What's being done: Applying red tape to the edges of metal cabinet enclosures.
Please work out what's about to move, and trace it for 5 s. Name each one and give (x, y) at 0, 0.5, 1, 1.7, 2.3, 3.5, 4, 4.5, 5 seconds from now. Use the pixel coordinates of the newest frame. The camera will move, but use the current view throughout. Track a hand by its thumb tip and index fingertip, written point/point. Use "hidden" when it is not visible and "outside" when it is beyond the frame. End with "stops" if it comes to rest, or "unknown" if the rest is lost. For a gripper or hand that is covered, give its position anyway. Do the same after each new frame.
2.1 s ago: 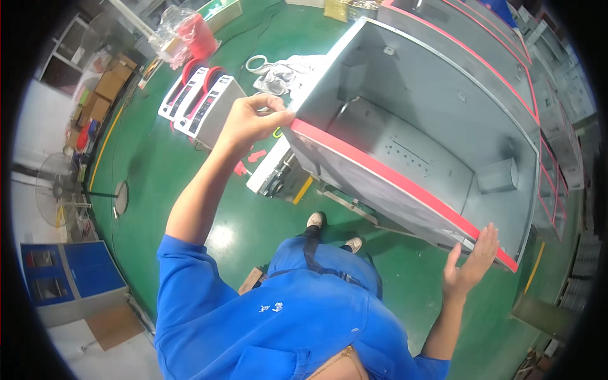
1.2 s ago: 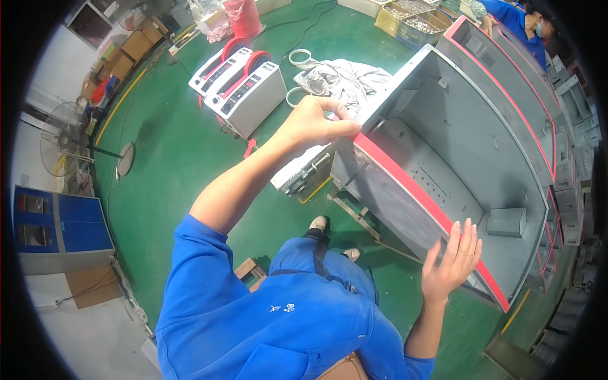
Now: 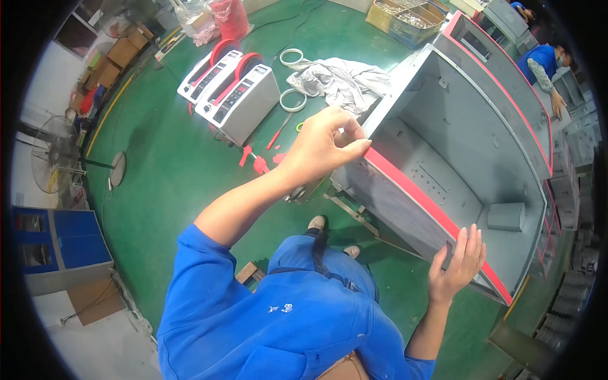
gray metal cabinet enclosure: (447, 171) (447, 171) (447, 171) (447, 193) (449, 197) (437, 275) (439, 252) (419, 191) (447, 182)
long red tape strip: (443, 218) (441, 222) (427, 228) (404, 246) (441, 268) (479, 326) (507, 271) (485, 141) (507, 127)
left hand: (364, 145)/(354, 139) (338, 132)/(340, 118) (348, 156)/(363, 143) (373, 127)/(383, 135) (385, 211)/(441, 180) (432, 216)/(481, 244) (420, 250)/(441, 250) (414, 276)/(442, 249) (434, 284)/(453, 274)
right hand: (449, 247)/(466, 229) (377, 186)/(383, 161) (420, 223)/(434, 205) (516, 295)/(525, 287) (414, 269)/(437, 260) (379, 329)/(385, 315) (408, 350)/(410, 340) (454, 307)/(451, 297) (463, 281)/(459, 275)

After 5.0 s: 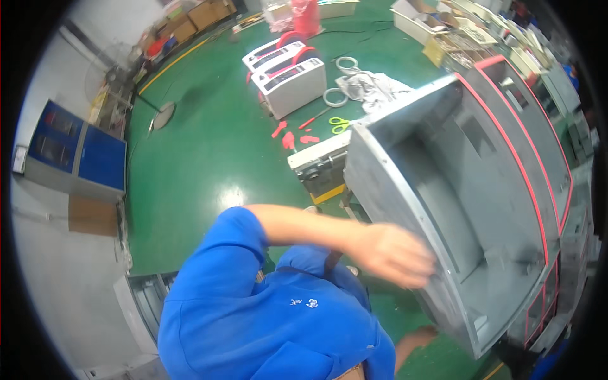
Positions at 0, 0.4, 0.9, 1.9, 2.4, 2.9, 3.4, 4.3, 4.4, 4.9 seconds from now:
long red tape strip: hidden (251, 79) (246, 82) (366, 242) (461, 323) (479, 312) (479, 301) (474, 303) stops
left hand: (401, 279)/(423, 270) (268, 162)/(270, 155) (248, 95)/(247, 96) (295, 184)/(304, 180) (334, 140)/(336, 138) (353, 106)/(352, 106) (355, 98)/(357, 94) (352, 92)/(349, 95) stops
right hand: (439, 322)/(437, 316) (337, 262)/(341, 261) (300, 218)/(305, 217) (416, 312)/(422, 308) (483, 368)/(481, 368) (488, 360)/(487, 359) (489, 354)/(487, 353) (482, 348)/(480, 349) stops

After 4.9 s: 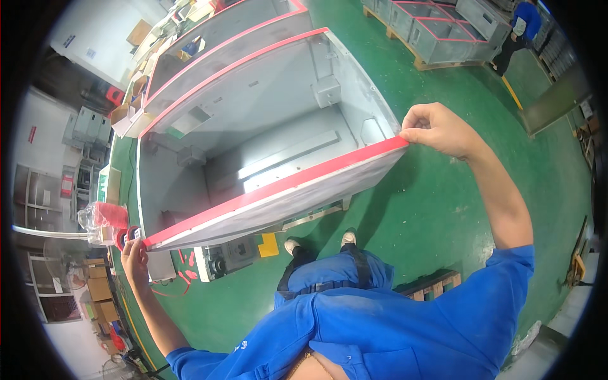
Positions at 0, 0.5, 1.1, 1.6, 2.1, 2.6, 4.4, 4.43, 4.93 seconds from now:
long red tape strip: (275, 187) (278, 186) (277, 187) (277, 189) (277, 188) (277, 188) (269, 197) (267, 197) (261, 198)

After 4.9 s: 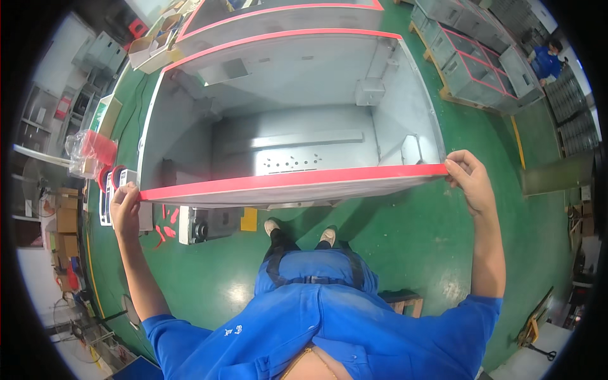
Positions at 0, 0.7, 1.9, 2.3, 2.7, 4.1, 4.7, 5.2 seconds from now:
long red tape strip: (293, 178) (265, 180) (252, 177) (241, 181) (240, 180) (222, 180) (223, 183) (212, 185)
left hand: (134, 189)/(133, 190) (134, 188)/(135, 187) (143, 186)/(141, 188) (144, 188)/(141, 192) (144, 189)/(142, 192) (147, 189)/(146, 191) (146, 187)/(147, 181) (141, 195)/(142, 182)
right hand: (448, 162)/(447, 162) (404, 187)/(410, 157) (377, 190)/(375, 160) (303, 197)/(292, 165) (299, 193)/(285, 167) (226, 201)/(207, 179) (223, 204)/(206, 181) (155, 213)/(146, 195)

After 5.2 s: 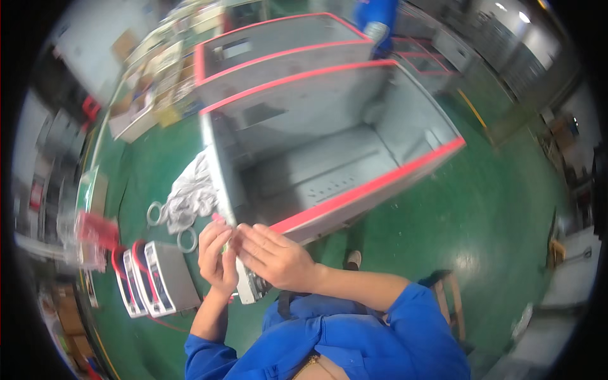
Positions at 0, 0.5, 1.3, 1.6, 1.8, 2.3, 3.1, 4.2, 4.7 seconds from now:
gray metal cabinet enclosure: (323, 152) (333, 158) (348, 151) (337, 159) stops
long red tape strip: (296, 77) (308, 73) (304, 82) (297, 91) stops
long red tape strip: (356, 193) (386, 180) (404, 186) (412, 189) stops
short red tape strip: hidden hidden hidden (179, 311) (179, 311) (181, 312) (274, 291) (294, 184) (295, 194)
left hand: (230, 248)/(228, 232) (232, 219)/(240, 196) (339, 238)/(342, 219) (259, 298)/(257, 289) (208, 322)/(204, 318) (192, 316)/(193, 318) (217, 275)/(218, 266) (233, 122)/(231, 124) (232, 124)/(231, 126)
right hand: (257, 261)/(242, 244) (468, 153)/(472, 141) (429, 166)/(427, 148) (340, 271)/(345, 249) (302, 287)/(301, 270) (239, 335)/(230, 324) (348, 294)/(350, 282) (373, 243)/(376, 243) (361, 251)/(366, 253)

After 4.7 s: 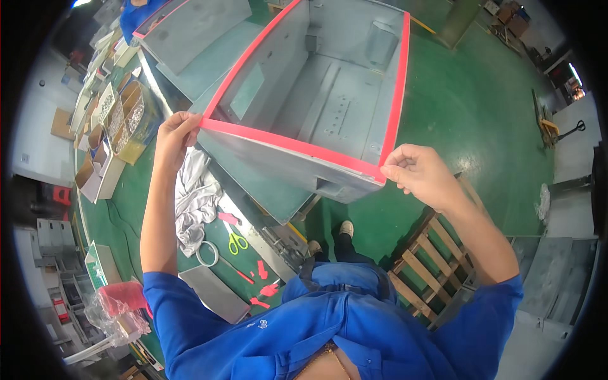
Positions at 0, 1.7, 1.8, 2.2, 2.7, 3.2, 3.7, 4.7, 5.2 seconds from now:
short red tape strip: (293, 144) (296, 148) (295, 148) (297, 149) (287, 149) (281, 141) stops
right hand: (383, 170)/(387, 170) (384, 174)/(387, 174) (385, 175)/(387, 174) (392, 173)/(393, 164) (387, 176)/(392, 161) (392, 174)/(400, 161) (395, 174)/(402, 162) (396, 174)/(402, 160) (393, 183)/(382, 179)

